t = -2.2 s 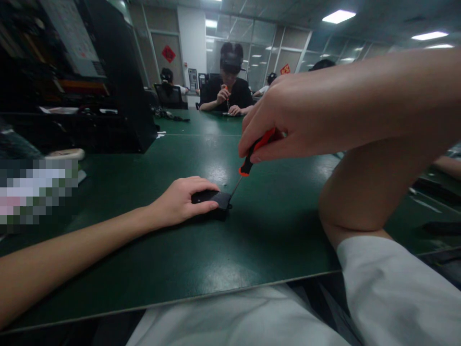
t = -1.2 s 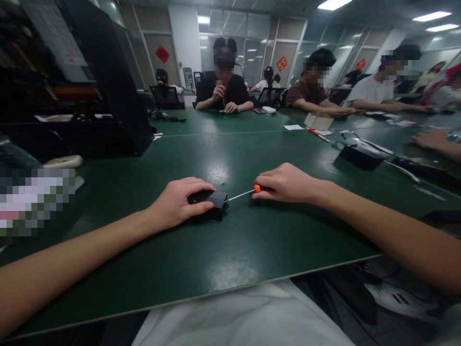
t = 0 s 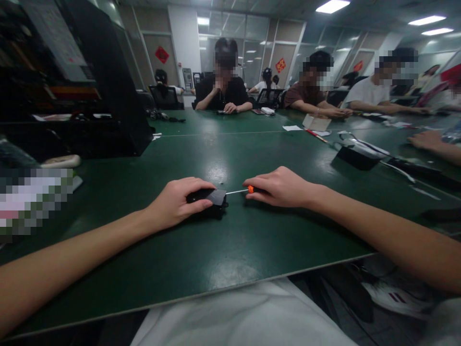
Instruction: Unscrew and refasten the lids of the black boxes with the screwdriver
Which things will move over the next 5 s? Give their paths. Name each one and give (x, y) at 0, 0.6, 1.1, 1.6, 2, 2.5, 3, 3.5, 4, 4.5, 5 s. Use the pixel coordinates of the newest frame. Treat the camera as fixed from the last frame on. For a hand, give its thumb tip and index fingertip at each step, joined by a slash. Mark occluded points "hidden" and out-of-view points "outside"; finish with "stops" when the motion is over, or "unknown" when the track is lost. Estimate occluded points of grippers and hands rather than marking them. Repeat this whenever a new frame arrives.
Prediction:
orange and black screwdriver: (251, 189) (236, 196) (230, 193) (234, 189) (231, 188) (233, 188) (232, 188) (234, 189) (237, 189) (235, 185) (246, 189)
flat black box lid: (208, 196) (208, 194) (208, 195) (204, 196) (213, 197) (214, 197) (213, 197) (214, 197) (211, 190) (201, 175) (200, 178)
left hand: (212, 200)/(215, 191) (212, 199)/(214, 188) (212, 201)/(215, 189) (195, 205)/(202, 188) (207, 207)/(210, 190) (209, 207)/(211, 190) (209, 208)/(211, 190) (210, 207)/(212, 191) (208, 197)/(209, 184) (195, 171)/(199, 180) (196, 171)/(199, 174)
right hand: (249, 198)/(247, 189) (237, 202)/(228, 193) (231, 201)/(223, 196) (236, 194)/(227, 185) (236, 193)/(226, 186) (237, 192)/(227, 187) (234, 192)/(224, 187) (235, 191)/(226, 188) (240, 194)/(230, 189) (241, 187)/(235, 182) (229, 217)/(225, 192)

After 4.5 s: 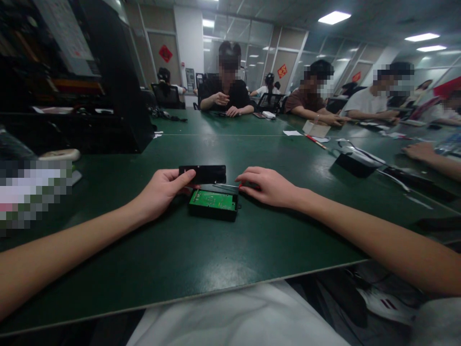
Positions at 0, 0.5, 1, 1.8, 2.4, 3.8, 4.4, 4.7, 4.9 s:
orange and black screwdriver: (236, 186) (246, 190) stops
black box with green circuit board: (214, 205) (213, 204) (215, 207) (392, 187) (405, 192) stops
flat black box lid: (203, 175) (202, 178) (201, 177) (207, 182) (219, 193) (406, 182) (408, 182) (400, 180) (396, 178)
left hand: (198, 171)/(201, 180) (199, 171)/(201, 174) (196, 169)/(200, 171) (196, 175)/(202, 172) (207, 185)/(204, 183) (210, 192)/(215, 184) (212, 194)/(215, 187) stops
right hand: (242, 189)/(236, 183) (231, 218)/(226, 193) (221, 217)/(216, 192) (392, 189)/(404, 189) (268, 169)/(262, 174) (408, 189)/(401, 182) (405, 185)/(400, 184) unknown

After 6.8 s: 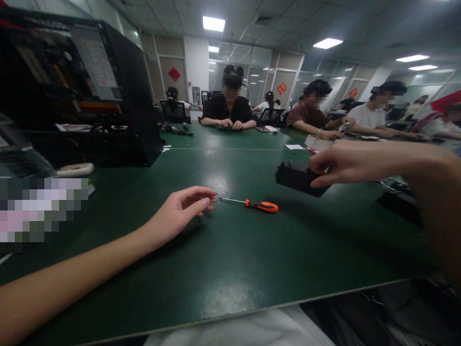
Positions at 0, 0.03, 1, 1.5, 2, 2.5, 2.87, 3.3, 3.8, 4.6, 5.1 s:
orange and black screwdriver: (253, 204) (253, 204) (252, 203) (262, 172) (256, 177) (256, 178) (255, 180) (252, 178) (250, 182) (252, 180) (245, 192)
black box with lid: (301, 180) (293, 184) (232, 225) stops
left hand: (214, 199)/(218, 196) (214, 199)/(218, 194) (227, 225)/(230, 212) (226, 226)/(232, 211) (222, 236)/(238, 218) (221, 235)/(238, 219) (221, 236)/(238, 218) (221, 236)/(238, 218) (221, 236)/(239, 218) (221, 236)/(232, 208) (225, 234)/(228, 213)
right hand: (313, 181)/(318, 176) (306, 187)/(310, 181) (265, 212)/(272, 205) (281, 144)/(280, 138) (266, 161)/(263, 152) (267, 165)/(258, 150) (266, 169)/(254, 155) (252, 175)/(239, 167) (248, 178)/(236, 161) (254, 178)/(240, 162) (248, 184)/(243, 187)

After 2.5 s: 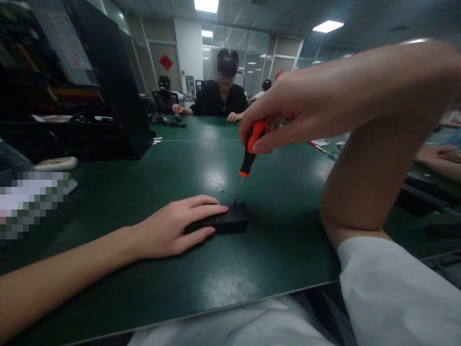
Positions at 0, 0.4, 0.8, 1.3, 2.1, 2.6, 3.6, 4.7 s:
orange and black screwdriver: (246, 166) (245, 169) (241, 167) (238, 170) (241, 169) (230, 181) stops
left hand: (210, 228)/(228, 210) (210, 228)/(229, 209) (210, 228)/(229, 210) (211, 228)/(229, 210) (211, 228)/(222, 200) (214, 226)/(219, 204) stops
right hand: (256, 150)/(248, 136) (255, 154)/(243, 141) (239, 162)/(226, 154) (233, 165)/(223, 148) (242, 165)/(228, 149) (232, 171)/(228, 174) (230, 182)/(237, 181) (232, 177)/(226, 175)

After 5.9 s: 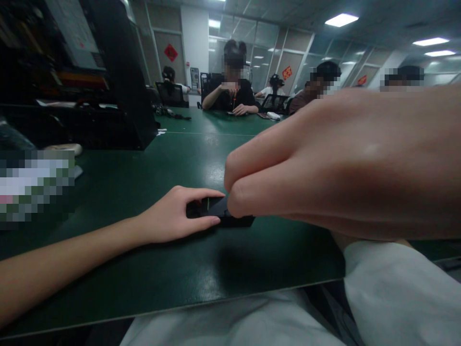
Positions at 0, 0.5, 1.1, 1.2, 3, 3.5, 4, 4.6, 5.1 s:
orange and black screwdriver: hidden hidden (235, 186) (234, 185) hidden hidden (265, 186) (261, 197) (263, 193)
left hand: (220, 219)/(226, 198) (221, 219)/(226, 200) (221, 219)/(226, 198) (222, 218)/(226, 199) (220, 221)/(225, 207) stops

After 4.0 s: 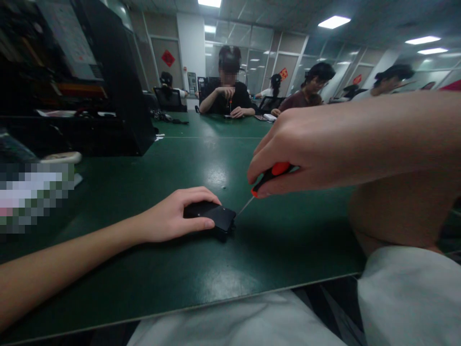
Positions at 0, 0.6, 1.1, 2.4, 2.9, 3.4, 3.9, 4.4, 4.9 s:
orange and black screwdriver: (258, 187) (257, 198) (259, 195) (254, 194) (263, 191) (261, 193) (272, 190) (258, 201) (262, 195)
right hand: (258, 192)/(265, 177) (250, 198)/(263, 195) (258, 200)/(268, 191) (250, 206)/(261, 195) (258, 203)/(273, 189) (255, 204)/(270, 194) (262, 198)/(282, 185) (249, 211)/(267, 198) (254, 207)/(268, 194)

